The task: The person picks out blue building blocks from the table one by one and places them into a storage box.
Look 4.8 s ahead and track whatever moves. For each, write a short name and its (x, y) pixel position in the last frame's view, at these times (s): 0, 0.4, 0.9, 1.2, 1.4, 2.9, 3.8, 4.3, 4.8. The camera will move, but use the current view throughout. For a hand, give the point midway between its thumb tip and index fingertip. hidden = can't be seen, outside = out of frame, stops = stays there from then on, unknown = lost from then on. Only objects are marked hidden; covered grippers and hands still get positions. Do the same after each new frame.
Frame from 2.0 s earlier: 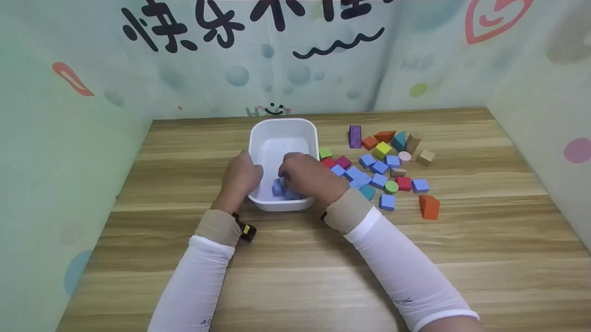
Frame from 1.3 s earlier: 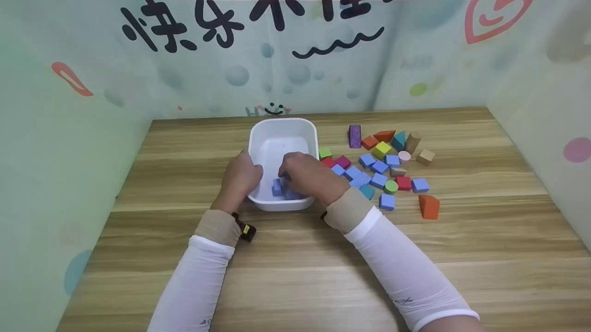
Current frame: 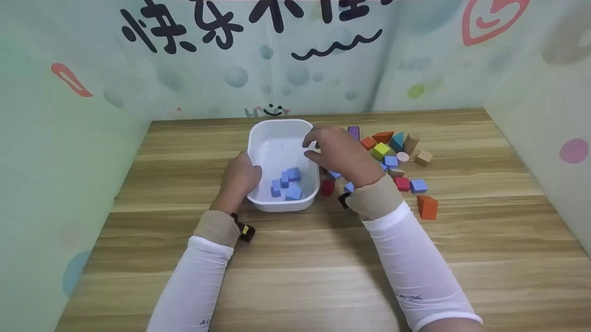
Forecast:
blue block: (365, 162) (365, 162) (365, 162) (365, 162) (365, 163) (363, 160) (350, 150) (334, 153) (314, 160)
right hand: (302, 146) (327, 138) (348, 143) (355, 150) (357, 152) (362, 157) (352, 146) (330, 150) (310, 157)

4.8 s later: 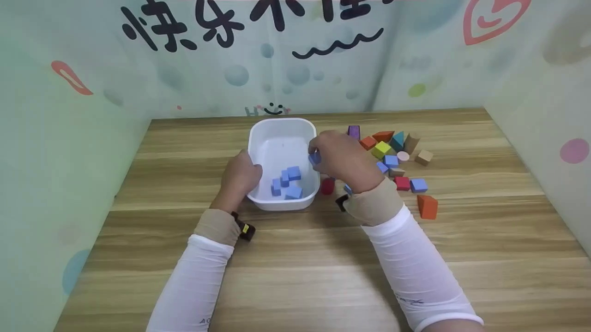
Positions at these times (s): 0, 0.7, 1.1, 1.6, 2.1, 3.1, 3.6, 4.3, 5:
blue block: (315, 159) (295, 173) (294, 179) hidden hidden hidden (303, 182) stops
right hand: (311, 156) (289, 171) (288, 175) (285, 179) (286, 180) (287, 174) (295, 164) (323, 155) (331, 164)

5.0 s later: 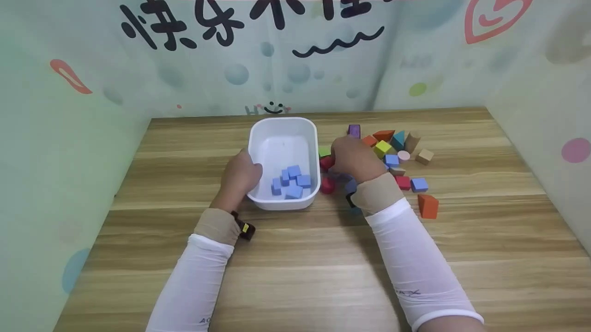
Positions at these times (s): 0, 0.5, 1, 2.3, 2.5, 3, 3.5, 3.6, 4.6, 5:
blue block: (335, 172) (335, 171) (336, 171) (334, 158) (330, 157) (318, 159) (304, 167) (303, 169) (280, 186) (280, 186)
right hand: (331, 163) (330, 163) (333, 165) (330, 152) (325, 152) (313, 154) (298, 165) (296, 166) (275, 183) (276, 181)

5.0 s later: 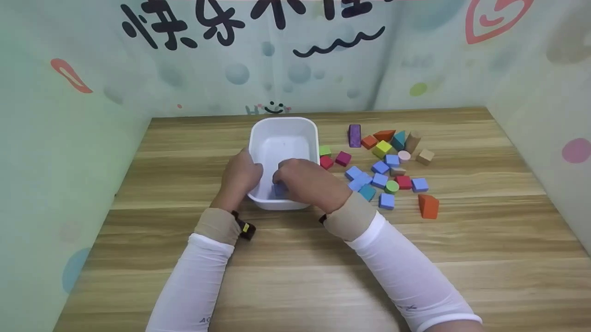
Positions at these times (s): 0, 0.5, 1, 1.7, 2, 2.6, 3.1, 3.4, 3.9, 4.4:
right hand: (277, 181) (274, 183) (275, 181) (299, 158) (322, 144) (378, 137) (389, 151) (387, 154) (385, 156) (382, 158)

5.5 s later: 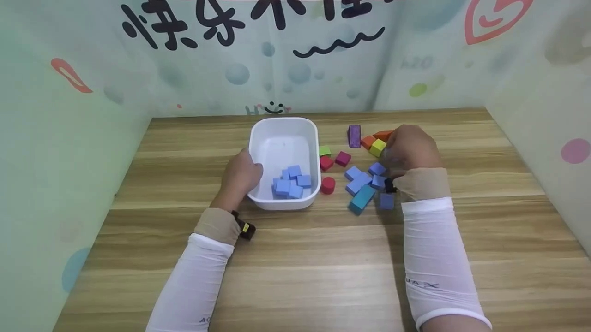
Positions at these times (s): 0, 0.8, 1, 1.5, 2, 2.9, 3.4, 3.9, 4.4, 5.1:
blue block: hidden (383, 147) (379, 146) (357, 148) (336, 155) (299, 172) (296, 177) stops
right hand: (382, 155) (382, 141) (377, 139) (356, 143) (333, 150) (293, 168) stops

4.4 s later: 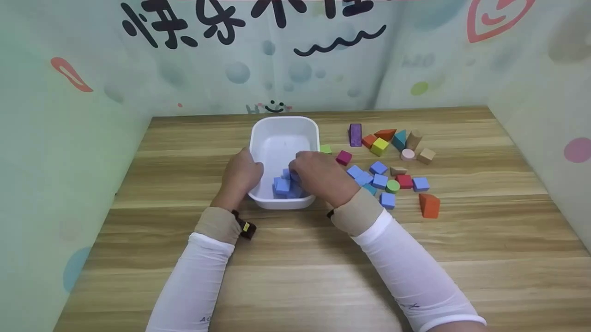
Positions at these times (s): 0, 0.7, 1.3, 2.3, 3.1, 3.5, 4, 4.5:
right hand: (292, 169) (292, 170) (293, 166) (345, 151) (351, 160) (350, 159) (355, 161) (351, 150)

